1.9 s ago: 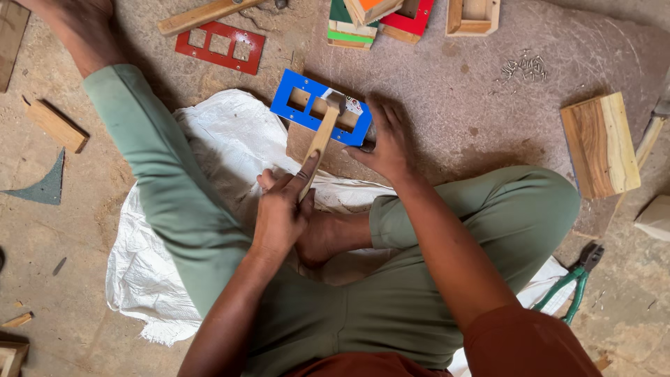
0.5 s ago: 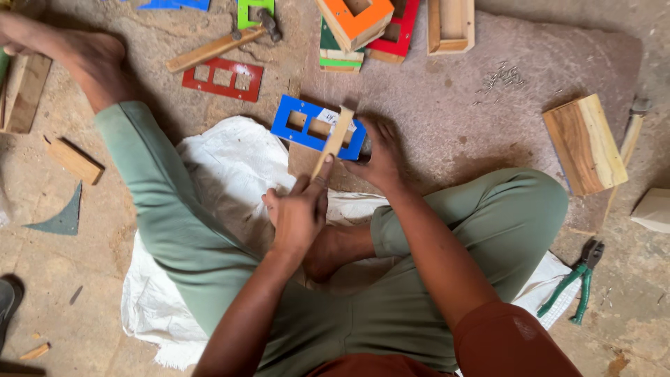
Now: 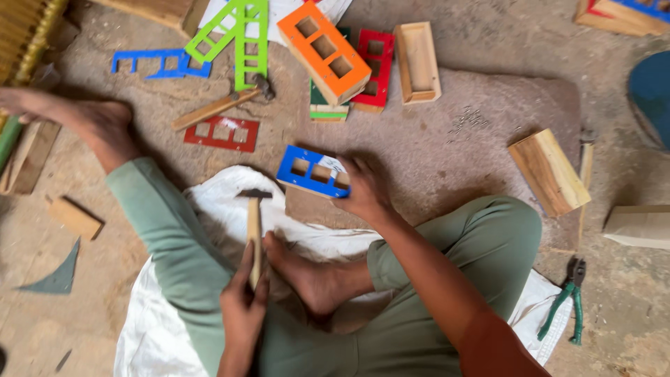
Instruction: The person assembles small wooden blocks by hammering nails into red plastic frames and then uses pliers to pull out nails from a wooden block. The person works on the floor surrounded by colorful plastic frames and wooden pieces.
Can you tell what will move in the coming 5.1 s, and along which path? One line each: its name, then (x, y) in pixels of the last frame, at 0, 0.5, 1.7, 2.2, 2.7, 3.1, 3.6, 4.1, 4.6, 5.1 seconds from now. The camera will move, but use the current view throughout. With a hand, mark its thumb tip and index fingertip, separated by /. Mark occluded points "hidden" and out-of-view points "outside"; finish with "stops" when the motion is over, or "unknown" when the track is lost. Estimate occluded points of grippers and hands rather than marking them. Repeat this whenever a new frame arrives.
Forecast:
small hammer with pale wooden handle and wedge head: (254, 237) (245, 252) (252, 252) (254, 253) (260, 253) (262, 252) (270, 254) (275, 247) stops
wooden box with blue faceplate and white label: (314, 173) (437, 77) (381, 69) stops
open shallow wooden box: (417, 63) (417, 63) (418, 101) (397, 177) (351, 168) stops
dark red plastic frame with three square holes: (222, 133) (222, 133) (222, 133) (222, 133) (222, 133) (222, 133) (222, 133) (222, 133) (225, 130) (236, 155)
left hand: (264, 277)/(249, 241) (259, 271)/(238, 245) (264, 269)/(258, 256) (266, 269)/(251, 241) (271, 270)/(261, 250) (273, 270)/(264, 253) (281, 268)/(260, 235) (242, 194)/(236, 167) (248, 155)/(239, 133) (244, 169)/(250, 166)
right hand: (334, 200)/(341, 156) (428, 97)/(448, 94) (405, 138)/(430, 97) (408, 206)/(411, 164) (433, 135)/(425, 126) (459, 136)/(459, 132) (449, 139)/(449, 126) (414, 176)/(410, 159) (411, 146)/(413, 133) (403, 149)/(402, 127)

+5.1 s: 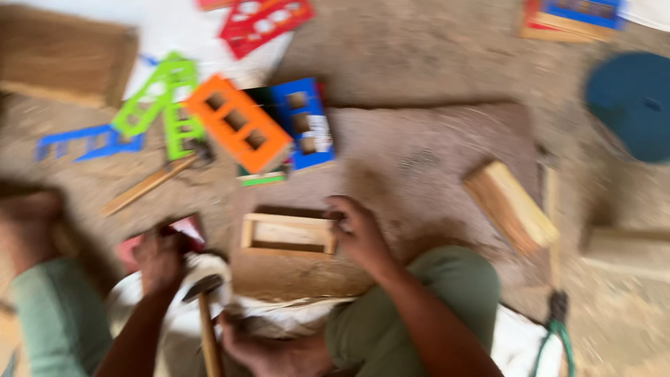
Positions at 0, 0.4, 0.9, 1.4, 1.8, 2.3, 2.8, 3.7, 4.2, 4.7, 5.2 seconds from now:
open shallow wooden box: (289, 235) (290, 236) (296, 237) (296, 243) (295, 252) (294, 253) (298, 249) (295, 242) stops
dark red plastic frame with three square holes: (162, 243) (199, 235) (292, 253) (294, 248) (292, 256) (290, 255) (294, 250) (293, 243) stops
left hand: (177, 252)/(185, 246) (194, 248)/(174, 228) (283, 264)/(267, 219) (260, 272)/(254, 219) (260, 292)/(239, 248) (254, 286)/(239, 245) (257, 281)/(244, 236) (257, 275)/(243, 230) stops
right hand: (331, 225)/(327, 202) (337, 226)/(333, 204) (318, 258)/(330, 210) (330, 267)/(331, 219) (331, 265)/(323, 215) (338, 265)/(326, 215) (341, 262)/(328, 212) (336, 256)/(325, 209) (336, 253)/(324, 205) (335, 255)/(321, 205) (331, 258)/(322, 201)

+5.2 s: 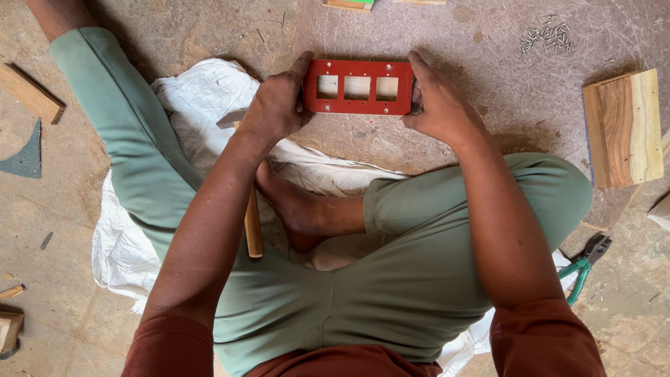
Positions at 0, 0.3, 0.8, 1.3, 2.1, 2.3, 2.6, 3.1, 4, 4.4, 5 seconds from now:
small hammer with pale wooden handle and wedge head: (252, 197) (252, 197) (240, 178) (234, 180) (243, 170) (243, 170) (243, 170) (243, 170) (243, 170) (243, 170) (245, 188)
open shallow wooden box: (357, 88) (355, 86) (355, 86) (355, 86) (357, 91) (366, 92) (412, 84) (416, 89) (419, 84) stops
dark red plastic frame with three square holes: (357, 87) (355, 85) (355, 85) (355, 85) (357, 90) (366, 92) (413, 83) (417, 88) stops
small metal nail: hidden hidden hidden hidden (492, 84) (505, 52) (522, 52) (441, 53) (400, 58) stops
left hand: (311, 112)/(307, 46) (303, 125)/(255, 45) (254, 177)/(228, 141) (253, 177)/(228, 140) (326, 131)/(327, 44) (344, 112)/(358, 51) (388, 106)/(406, 54) (398, 120)/(426, 37) (370, 108)/(373, 42) (370, 112)/(374, 35) (273, 146)/(243, 100)
right hand: (401, 122)/(416, 46) (473, 86)/(479, 40) (528, 52)/(528, 46) (520, 47)/(526, 43) (517, 60)/(521, 56) (550, 39)/(555, 33) (572, 29)/(576, 24) (448, 51)/(448, 43) (402, 54)/(402, 46) (399, 55)/(399, 47) (397, 57)/(397, 49)

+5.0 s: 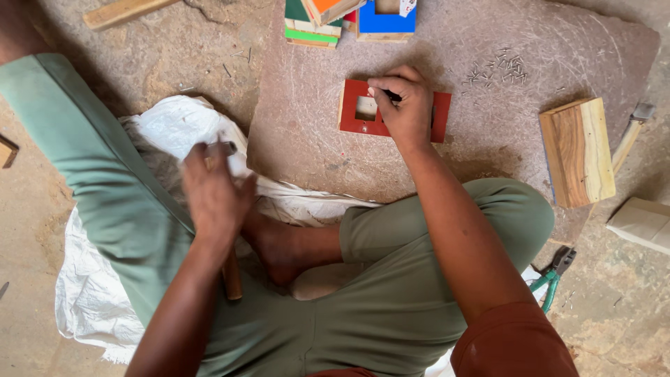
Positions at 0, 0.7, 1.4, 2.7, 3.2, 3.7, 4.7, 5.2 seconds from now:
small hammer with pale wooden handle and wedge head: (224, 222) (273, 206) (349, 112) (344, 111) (345, 109) (347, 113) (296, 174) (272, 199)
left hand: (252, 178)/(218, 135) (284, 214)/(268, 176) (336, 153)/(347, 106) (334, 151)/(343, 106) (334, 150)/(345, 106) (332, 149)/(345, 106) (289, 215)/(290, 172) (267, 238)/(268, 197)
right hand: (372, 88)/(371, 81) (371, 86)/(374, 78) (375, 87)/(377, 81) (374, 86)/(377, 83) (373, 86)/(377, 84) (373, 85)/(377, 83) (368, 107)/(397, 55) (374, 139)/(391, 77)

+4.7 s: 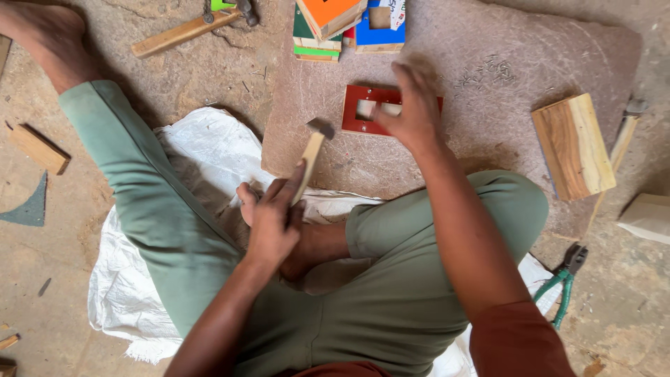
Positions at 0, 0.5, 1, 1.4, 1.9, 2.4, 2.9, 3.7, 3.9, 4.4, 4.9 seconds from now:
small hammer with pale wooden handle and wedge head: (305, 171) (272, 215) (302, 199) (349, 166) (448, 125) (318, 167) (338, 160) (389, 149) (379, 135) (378, 135) (366, 136)
left hand: (299, 206)/(299, 166) (279, 229)/(280, 190) (297, 223)/(297, 176) (321, 197)/(325, 145) (352, 165)/(354, 128) (303, 205)/(283, 162) (310, 199)/(306, 162) (335, 171)/(343, 133) (331, 165)/(337, 123) (333, 166)/(341, 131) (330, 170)/(330, 126)
right hand: (370, 112)/(394, 66) (378, 143)/(391, 87) (379, 143)/(389, 87) (378, 141)/(391, 87) (380, 142)/(387, 95) (380, 142)/(389, 87) stops

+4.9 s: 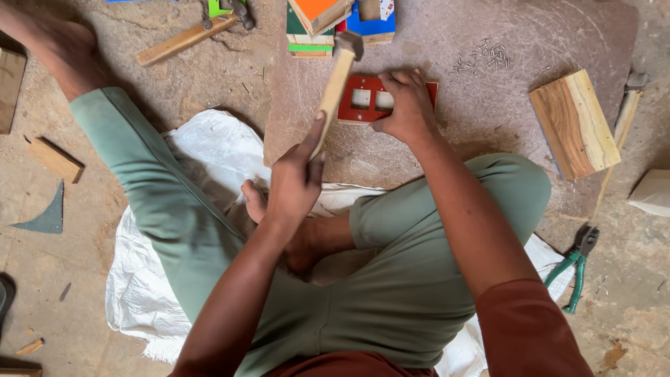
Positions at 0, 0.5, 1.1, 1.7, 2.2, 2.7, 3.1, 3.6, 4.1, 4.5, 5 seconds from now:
small hammer with pale wooden handle and wedge head: (330, 103) (254, 166) (266, 148) (246, 157) (327, 103) stops
left hand: (321, 157)/(318, 113) (274, 196)/(265, 169) (278, 193)/(270, 160) (312, 180)/(314, 129) (347, 124)/(346, 72) (347, 121)/(348, 68) (344, 121)/(349, 70) (345, 124)/(349, 72) (344, 122)/(348, 76) (344, 119)/(348, 74) (341, 114)/(346, 76)
right hand: (373, 128)/(382, 75) (380, 103)/(393, 55) (491, 69)/(490, 59) (494, 70)/(496, 66) (448, 86)/(447, 84) (445, 92)/(442, 92) (444, 88)/(441, 90) (444, 82)/(443, 85) (440, 83)/(441, 85) (439, 83)/(442, 86) (389, 96)/(388, 92)

